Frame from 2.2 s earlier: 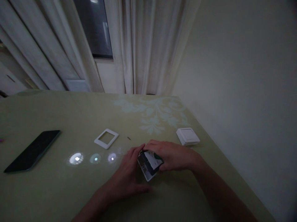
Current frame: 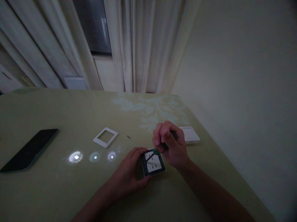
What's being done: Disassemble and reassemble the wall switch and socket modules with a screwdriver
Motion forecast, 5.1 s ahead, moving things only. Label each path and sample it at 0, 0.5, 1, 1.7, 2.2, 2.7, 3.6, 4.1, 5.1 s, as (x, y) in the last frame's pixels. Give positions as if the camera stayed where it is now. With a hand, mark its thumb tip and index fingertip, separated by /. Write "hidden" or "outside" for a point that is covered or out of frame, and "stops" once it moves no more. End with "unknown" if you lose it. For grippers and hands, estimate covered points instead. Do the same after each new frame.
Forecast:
green-handled screwdriver: (157, 150) (149, 149) (149, 144) (154, 148) (152, 149) (153, 146) (151, 147) (152, 147) (147, 151)
right hand: (165, 131)/(164, 142) (153, 144)/(140, 141) (150, 148)/(144, 127) (148, 153)/(142, 133) (149, 154)/(139, 135) (150, 149)/(141, 130) (150, 150)/(138, 127) (145, 153)/(141, 131) (149, 152)/(132, 138)

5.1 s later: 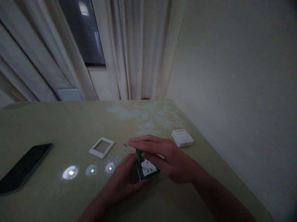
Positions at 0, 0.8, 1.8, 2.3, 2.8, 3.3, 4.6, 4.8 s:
socket module in white back box: (148, 168) (148, 167) (148, 167) (148, 166) (148, 168) (149, 180) (149, 180) (150, 177)
green-handled screwdriver: (140, 155) (141, 149) (141, 147) (143, 144) (143, 152) hidden (160, 161) (166, 158)
small metal screw: (125, 145) (125, 145) (125, 145) (125, 145) (125, 145) hidden (148, 171) (156, 167)
left hand: (143, 178)/(145, 158) (142, 178)/(143, 156) (141, 178)/(143, 157) (143, 180)/(143, 157) (143, 180)/(145, 157) (126, 153)/(131, 143) (144, 173)/(146, 171) (151, 185)/(151, 161)
right hand: (141, 156)/(125, 145) (143, 151)/(129, 136) (136, 155)/(134, 140) (139, 146)/(139, 132) (142, 157)/(140, 146) unknown

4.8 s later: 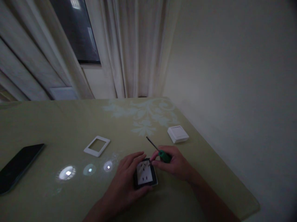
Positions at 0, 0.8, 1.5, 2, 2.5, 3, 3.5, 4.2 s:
green-handled screwdriver: (161, 154) (153, 168) (157, 149) (160, 145) (167, 143) (170, 149) (168, 152) (168, 152)
left hand: (147, 181)/(146, 157) (147, 184)/(148, 160) (144, 181)/(148, 160) (144, 179)/(150, 167) (144, 179)/(150, 167) (143, 179)/(149, 168) (144, 180)/(146, 157) (144, 180)/(146, 157)
right hand: (151, 164)/(151, 162) (151, 173)/(151, 173) (159, 150)/(150, 147) (163, 146)/(154, 143) (171, 140)/(178, 132) (176, 139)/(179, 131) (170, 145)/(174, 134) (169, 146)/(175, 134)

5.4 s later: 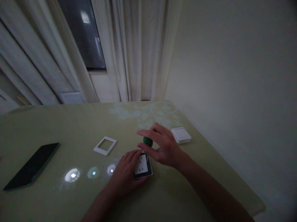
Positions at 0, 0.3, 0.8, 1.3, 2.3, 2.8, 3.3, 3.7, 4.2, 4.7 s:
left hand: (145, 174)/(145, 153) (144, 172)/(143, 152) (143, 172)/(144, 154) (144, 171)/(143, 151) (144, 172)/(143, 153) (143, 172)/(143, 152) (144, 172)/(143, 151) (143, 171)/(143, 152) (144, 172)/(143, 152) (138, 171)/(139, 153)
right hand: (142, 142)/(137, 135) (143, 142)/(134, 131) (141, 145)/(133, 132) (143, 142)/(136, 131) (144, 143)/(135, 129) (143, 143)/(135, 128) (142, 143)/(134, 132) (141, 144)/(133, 130) (144, 142)/(139, 131) (146, 143)/(140, 130)

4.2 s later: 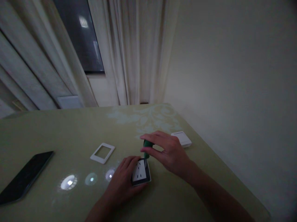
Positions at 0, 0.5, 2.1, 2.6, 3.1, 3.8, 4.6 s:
socket module in white back box: (140, 171) (140, 170) (141, 167) (143, 174) (143, 174) (142, 175) (155, 161)
green-handled screwdriver: (147, 150) (147, 150) (154, 146) (163, 141) (160, 148) (156, 157) (199, 133)
white faceplate frame: (103, 153) (103, 153) (103, 153) (102, 152) (127, 156) (144, 175) (158, 162)
left hand: (143, 181)/(142, 159) (138, 180)/(138, 160) (141, 177)/(138, 158) (118, 155)/(116, 149) (127, 164)/(125, 166) (140, 187)/(142, 162) (155, 167)/(153, 150)
right hand: (142, 151)/(137, 139) (145, 152)/(138, 138) (146, 143)/(156, 134) (170, 140)/(172, 143) unknown

